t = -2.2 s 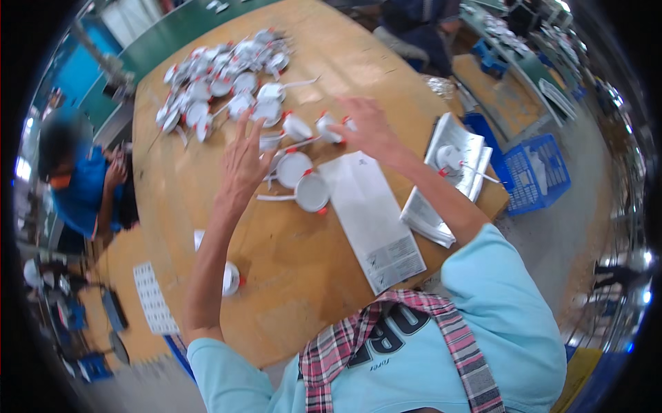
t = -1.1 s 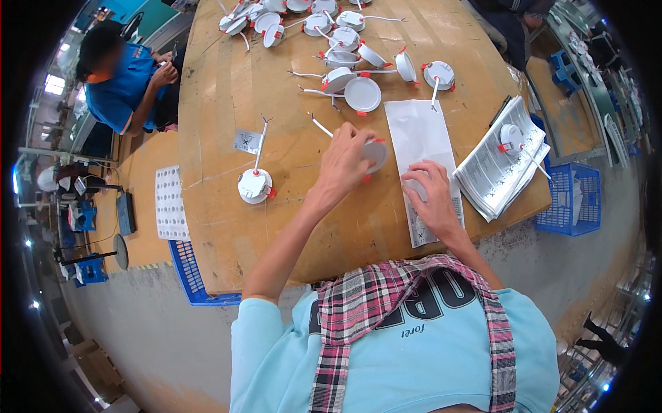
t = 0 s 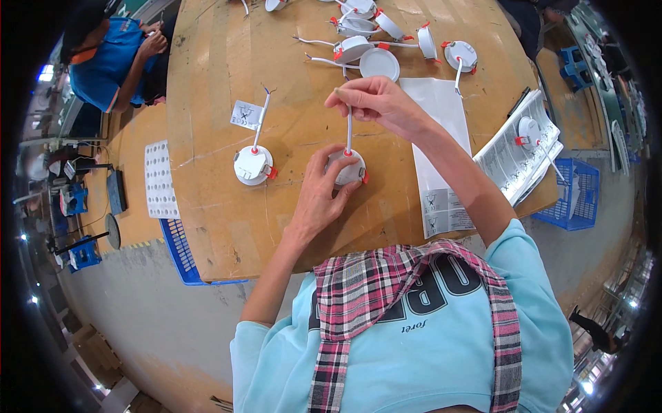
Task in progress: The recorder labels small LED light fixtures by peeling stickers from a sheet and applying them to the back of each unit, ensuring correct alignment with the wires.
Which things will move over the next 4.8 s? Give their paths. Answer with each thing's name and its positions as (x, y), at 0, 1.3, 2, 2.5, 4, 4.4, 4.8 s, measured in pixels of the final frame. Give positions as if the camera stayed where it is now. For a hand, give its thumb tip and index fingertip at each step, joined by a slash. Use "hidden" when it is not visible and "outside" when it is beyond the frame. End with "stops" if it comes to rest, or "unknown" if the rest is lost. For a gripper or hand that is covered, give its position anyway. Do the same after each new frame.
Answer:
round white LED light with wire: (346, 168) (327, 155) (327, 155) (327, 155) (342, 168) (344, 172) (350, 187)
white sticker backing sheet: (442, 155) (423, 146) (428, 137) (428, 145) (433, 178) stops
silver printed label sticker: (442, 198) (403, 192) (412, 189) (435, 186) (390, 121) (331, 94) (335, 78)
left hand: (354, 185)/(353, 162) (395, 164)/(394, 161) (407, 162)/(397, 149) (402, 162)/(393, 144) (354, 172)/(337, 149) (353, 174)/(338, 153) (361, 189)/(332, 154)
right hand: (342, 94)/(329, 108) (413, 182)/(414, 171) (419, 181)/(426, 172) (439, 185)/(446, 179) (379, 112)/(371, 74) (333, 142)/(329, 112) (337, 118)/(344, 107)

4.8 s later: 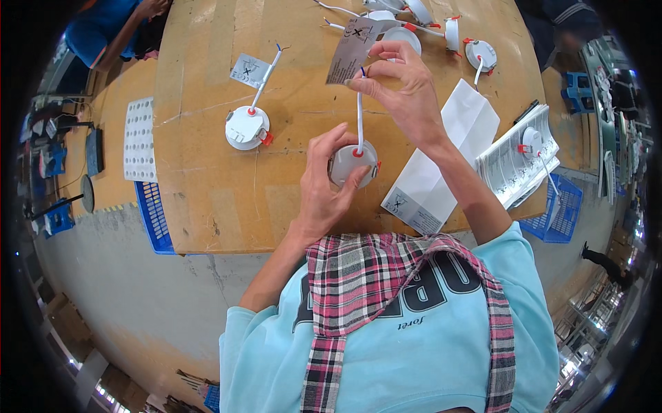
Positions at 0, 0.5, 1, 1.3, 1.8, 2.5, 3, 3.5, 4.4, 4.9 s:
round white LED light with wire: (354, 165) (343, 155) (342, 158) (342, 158) (342, 158) (342, 158) (342, 158) (342, 158) (353, 154) (349, 158)
silver printed label sticker: (353, 50) (413, 28) (381, 143) (368, 138) (347, 110) (342, 99) (343, 99) (344, 102) (366, 100) (367, 105)
left hand: (362, 169)/(340, 127) (351, 155)/(332, 120) (383, 144)/(375, 131) (355, 132)/(357, 127) (329, 106)/(326, 108) (323, 97)/(325, 95) (322, 97)/(328, 93) (329, 98)/(336, 95) (369, 163)/(350, 132) (368, 170)/(349, 137)
right hand: (352, 90)/(360, 80) (419, 47)/(423, 12) (399, 150)/(379, 80) (401, 143)/(396, 114) (380, 97)/(376, 96) (370, 87)/(368, 79) (371, 86)/(371, 77) (357, 84)/(367, 68) (374, 84)/(381, 93) (373, 121)/(374, 113)

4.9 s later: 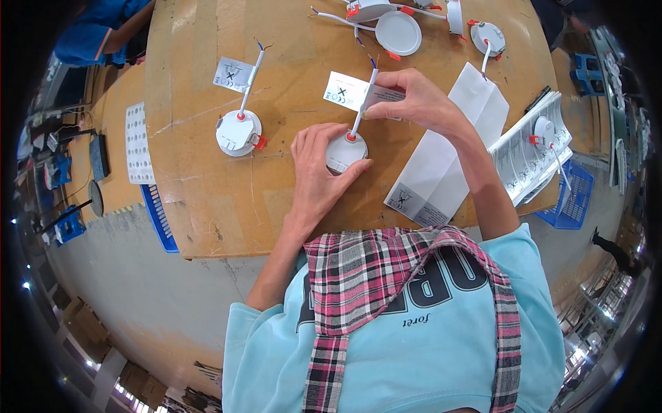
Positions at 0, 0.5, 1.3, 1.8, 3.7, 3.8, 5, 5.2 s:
round white LED light with wire: (346, 152) (349, 153) (343, 165) (350, 156) (354, 149) stops
silver printed label sticker: (361, 96) (353, 94) (343, 125) (350, 117) (371, 90) stops
left hand: (366, 165)/(345, 130) (368, 166)/(345, 131) (376, 102)/(394, 87) (371, 101)/(381, 86) (353, 85)/(363, 84) (353, 85)/(363, 84) (350, 72)/(362, 83) (338, 66)/(358, 84)
right hand: (368, 113)/(370, 104) (358, 105)/(365, 99) (369, 128)/(372, 115) (379, 121)/(376, 108) (390, 86)/(399, 83) stops

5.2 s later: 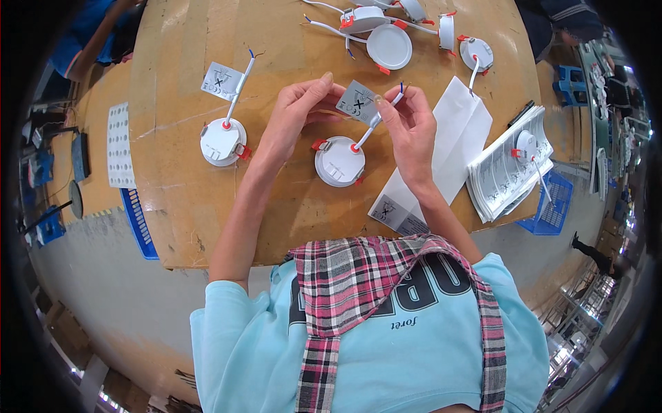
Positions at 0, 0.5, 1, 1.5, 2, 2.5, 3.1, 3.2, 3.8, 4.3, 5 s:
round white LED light with wire: (339, 161) (341, 161) (342, 162) (342, 166) (342, 168) (345, 167) (356, 172) (348, 180) (369, 200) (374, 205) (342, 192)
silver printed label sticker: (359, 103) (363, 104) (362, 104) (355, 108) (356, 108) (364, 109) (359, 103) (379, 102) (409, 125) (414, 135) (383, 107)
left hand: (327, 77)/(346, 95) (356, 99)/(352, 107) (357, 105)/(352, 103) (367, 115)/(360, 102) (369, 132)/(364, 108) (359, 113)/(358, 103) (367, 153)/(360, 151) (361, 148)/(363, 164) (352, 152)/(364, 184) (369, 164)/(373, 193) (326, 139)/(318, 164)
right hand: (380, 100)/(388, 97) (377, 104)/(383, 96) (383, 103)/(383, 100) (377, 105)/(375, 101) (380, 107)/(378, 101) (391, 104)/(388, 96) (409, 104)/(402, 96) (438, 99)/(416, 92) (397, 92)/(369, 101) (377, 137)/(381, 139) (419, 86)/(362, 114)

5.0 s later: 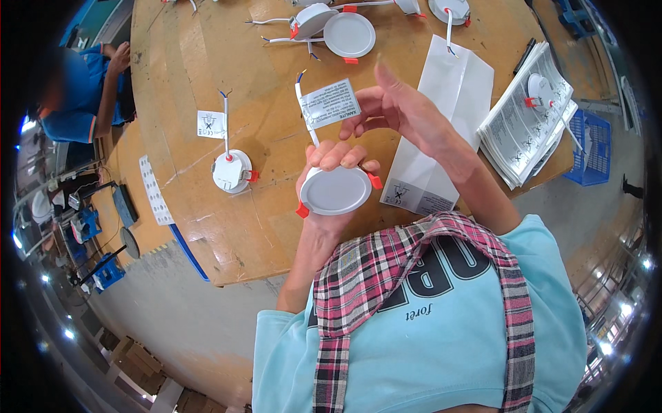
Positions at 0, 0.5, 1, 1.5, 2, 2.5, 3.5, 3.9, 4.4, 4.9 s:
round white LED light with wire: (335, 190) (347, 191) (351, 195) (271, 176) (218, 114) (207, 119) stops
round white LED light with wire: (350, 34) (350, 34) (350, 34) (350, 34) (350, 34) (354, 31) (344, 158) (313, 152) (304, 151) (304, 151)
round white LED light with wire: (232, 171) (232, 171) (232, 171) (232, 171) (172, 125) stops
white sticker backing sheet: (437, 129) (437, 129) (437, 129) (437, 129) (437, 129) (437, 129) (437, 129) (437, 129) (428, 128) (408, 106)
silver printed label sticker: (331, 104) (342, 108) (337, 112) (247, 130) (187, 75) stops
silver printed label sticker: (418, 198) (418, 198) (418, 198) (418, 198) (418, 198) (418, 198) (418, 198) (418, 198) (411, 196) (405, 180)
left hand: (308, 145)/(305, 171) (321, 146)/(323, 174) (327, 152)/(337, 176) (274, 157)/(271, 159) (217, 92)/(212, 94) (241, 126)/(228, 116) (358, 172)/(346, 132) (335, 168)/(302, 122) (384, 182)/(378, 165) (380, 165)/(387, 169)
right hand: (376, 65)/(339, 111) (343, 105)/(335, 116) (334, 107)/(326, 114) (382, 95)/(368, 99) (377, 81)/(372, 74) (352, 52)/(356, 12) (346, 56)/(329, 76) (407, 87)/(393, 76) (423, 126)/(413, 118) (402, 175)/(403, 163)

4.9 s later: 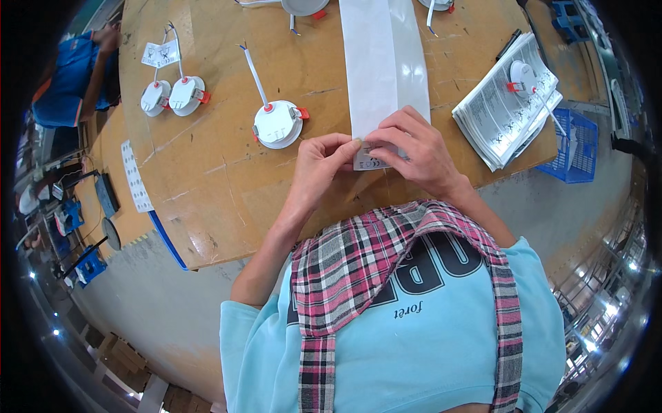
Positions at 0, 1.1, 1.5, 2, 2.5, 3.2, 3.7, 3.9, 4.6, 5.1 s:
white sticker backing sheet: (385, 81) (387, 84) (392, 85) (399, 81) (389, 84) (384, 83) (385, 100) stops
silver printed label sticker: (381, 157) (382, 162) (381, 163) (383, 162) (375, 174) (375, 174) (491, 90) (410, 107) (363, 72) (320, 76)
left hand: (356, 141)/(363, 146) (361, 141)/(367, 157) (361, 143)/(366, 157) (366, 144)/(366, 162) (356, 154)/(351, 169) (342, 143)/(336, 155) (355, 158)/(328, 152) (384, 125)/(357, 102) (268, 91)/(268, 86) (275, 94)/(276, 81)
right hand: (378, 151)/(379, 139) (381, 158)/(389, 148) (381, 160)/(386, 149) (383, 159)/(391, 147) (372, 171)/(378, 160) (373, 163)/(375, 155) (495, 57)/(495, 54) (408, 93)/(414, 72) (380, 66)/(379, 68) (333, 64)/(334, 65)

